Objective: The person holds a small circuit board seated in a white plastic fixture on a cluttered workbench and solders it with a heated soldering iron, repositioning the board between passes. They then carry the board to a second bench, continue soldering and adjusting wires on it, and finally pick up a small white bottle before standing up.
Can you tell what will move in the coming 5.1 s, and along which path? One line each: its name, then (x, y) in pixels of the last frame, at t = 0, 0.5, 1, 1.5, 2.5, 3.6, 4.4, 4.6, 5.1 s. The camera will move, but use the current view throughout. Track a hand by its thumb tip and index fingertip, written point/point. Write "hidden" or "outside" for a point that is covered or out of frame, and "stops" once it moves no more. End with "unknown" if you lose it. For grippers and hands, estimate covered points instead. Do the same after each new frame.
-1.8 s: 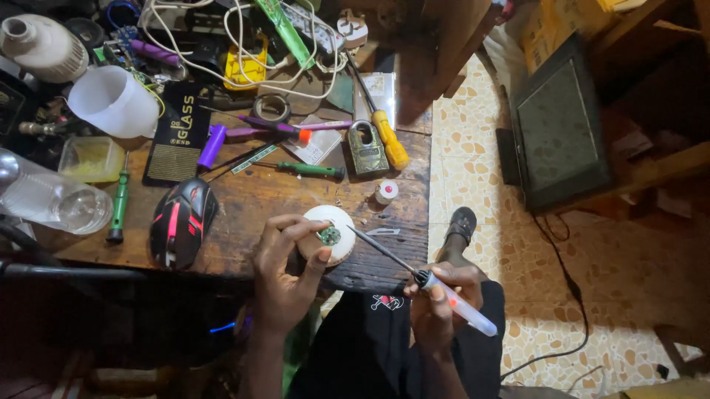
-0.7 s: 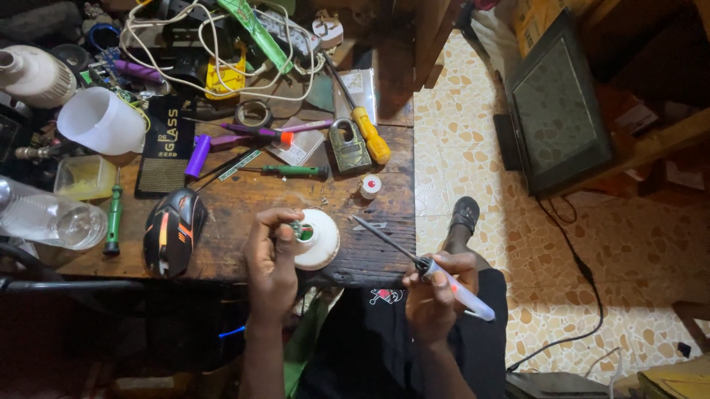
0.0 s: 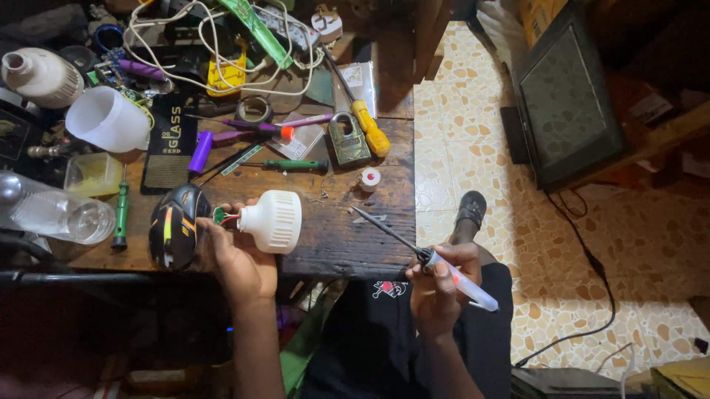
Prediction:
soldering iron with translucent handle: (438, 264) (438, 261) (438, 262) (435, 263) (453, 159) (438, 102) outside stops
white bulb housing with small wired circuit board: (270, 222) (274, 230) (285, 230) (283, 231) (277, 231) (283, 226) (278, 228) (276, 227) (277, 241)
left hand: (200, 224)/(227, 210) (221, 224)/(237, 217) (262, 227)/(267, 214) (257, 226)/(264, 216) (293, 228)/(265, 206) (290, 225)/(275, 212) (282, 227)/(273, 213) (284, 226)/(272, 211) (285, 238)/(268, 219)
right hand: (440, 265)/(440, 255) (441, 262)/(445, 254) (442, 263)/(443, 256) (438, 267)/(440, 256) (454, 150)/(459, 145) (429, 93)/(439, 98) outside (339, 55)/(371, 6) (308, 238)/(300, 226)

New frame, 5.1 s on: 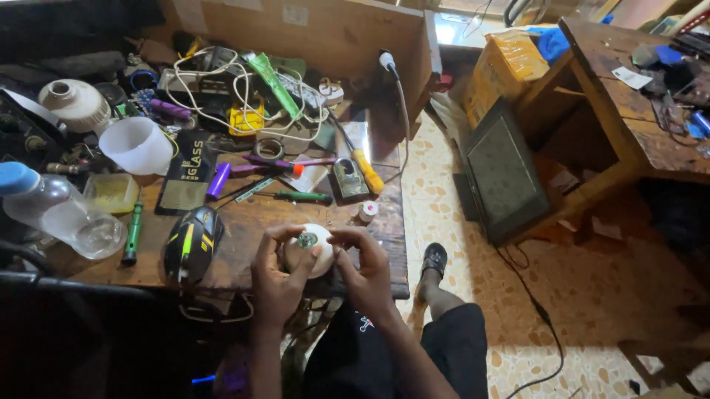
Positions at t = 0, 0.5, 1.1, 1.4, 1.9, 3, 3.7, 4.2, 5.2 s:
soldering iron with translucent handle: (386, 60) (386, 60) (386, 60) (386, 60) (386, 60) (386, 60) (386, 60) (404, 65) (371, 289)
white bulb housing with small wired circuit board: (309, 249) (311, 251) (318, 253) (348, 279) (462, 339) (432, 343) (272, 243) (277, 243) (286, 239)
left hand: (316, 247)/(302, 230) (303, 243)/(305, 234) (313, 242)/(319, 246) (346, 292)/(355, 296) (476, 379)/(472, 375) (408, 333)/(410, 332) (264, 235)/(279, 240) (274, 237)/(284, 246) (278, 234)/(287, 236)
right hand: (337, 247)/(331, 236) (325, 239)/(320, 232) (326, 241)/(320, 240) (368, 309)/(363, 301) (481, 392)/(471, 376) (465, 325)/(452, 321) (377, 88)/(421, 54) (405, 75)/(405, 69) (381, 302)/(383, 277)

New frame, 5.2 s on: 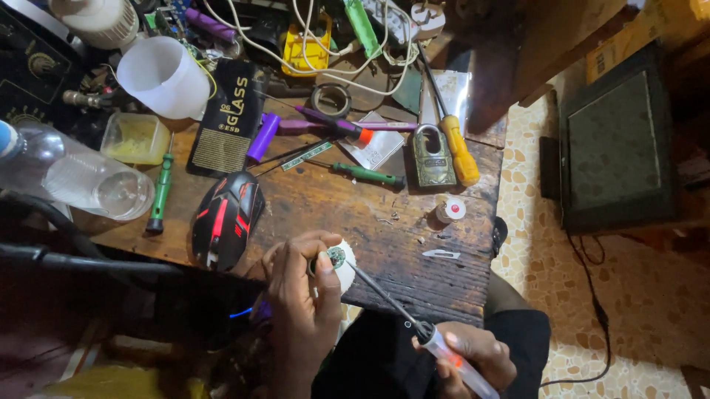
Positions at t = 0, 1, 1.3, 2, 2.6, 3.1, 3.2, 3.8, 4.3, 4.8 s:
soldering iron with translucent handle: (434, 338) (427, 336) (426, 337) (425, 337) (425, 336) (428, 336) (429, 337) (538, 348) outside outside
left hand: (322, 260)/(334, 255) (324, 262)/(338, 254) (324, 262)/(339, 257) (322, 263)/(338, 255) (323, 263)/(337, 260) (324, 261)/(337, 260) (326, 262)/(337, 257) (376, 326)/(374, 307) (385, 229)/(384, 226) (459, 310)/(459, 296)
right hand: (448, 369)/(454, 328) (438, 358)/(446, 330) (437, 362)/(450, 333) (435, 362)/(488, 342) (435, 362)/(491, 341) (439, 360)/(447, 332) (440, 364)/(447, 332) (559, 385)/(555, 360) outside outside

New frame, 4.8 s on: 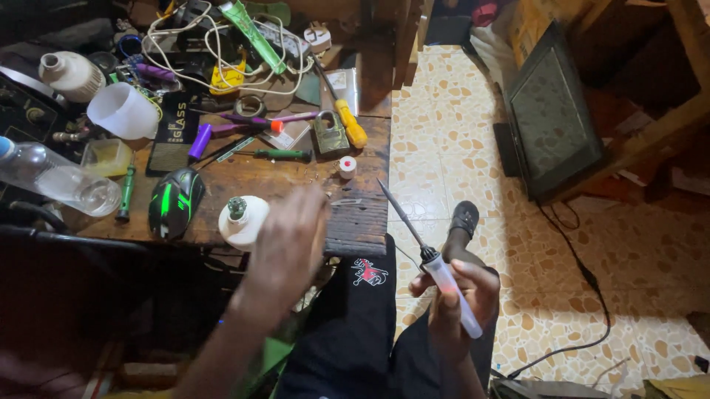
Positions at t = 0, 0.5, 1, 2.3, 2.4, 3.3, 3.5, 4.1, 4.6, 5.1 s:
soldering iron with translucent handle: (434, 264) (324, 284) (303, 221) (332, 208) (330, 210) stops
left hand: (326, 212)/(326, 203) (289, 306)/(294, 319) (220, 227)/(222, 224) (229, 198)/(229, 203) stops
right hand: (450, 293)/(459, 268) (306, 318)/(318, 315) (300, 251)/(294, 243) (339, 210)/(342, 203) (336, 212)/(339, 205) stops

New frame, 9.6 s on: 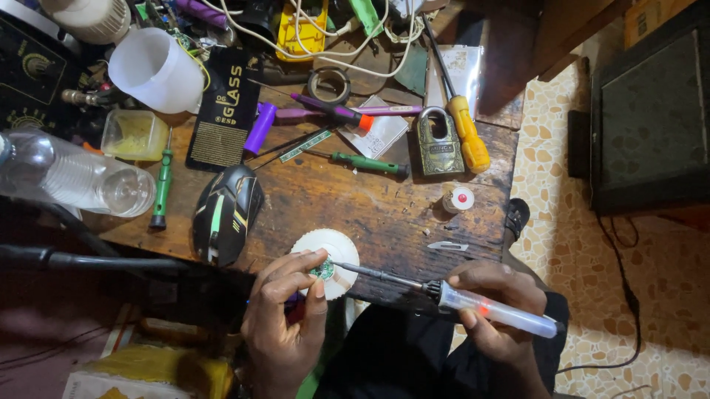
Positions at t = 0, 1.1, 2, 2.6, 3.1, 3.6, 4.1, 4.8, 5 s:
soldering iron with translucent handle: (446, 294) (486, 302) (459, 313) (467, 327) (462, 326) (457, 322) stops
white bulb housing with small wired circuit board: (326, 262) (323, 265) (319, 266) (313, 304) (318, 308) (332, 295) stops
left hand: (316, 285)/(313, 281) (324, 290)/(318, 279) (312, 285)/(320, 280) (307, 312)/(311, 302) (316, 309)/(321, 301) (331, 301)/(332, 292) (331, 299)/(332, 290) stops
right hand: (464, 306)/(457, 279) (505, 321)/(497, 291) (477, 328)/(468, 300) (493, 343)/(479, 310) (474, 336)/(472, 308) (465, 335)/(462, 310) (459, 338)/(456, 310) (460, 334)/(460, 308) (463, 334)/(463, 308)

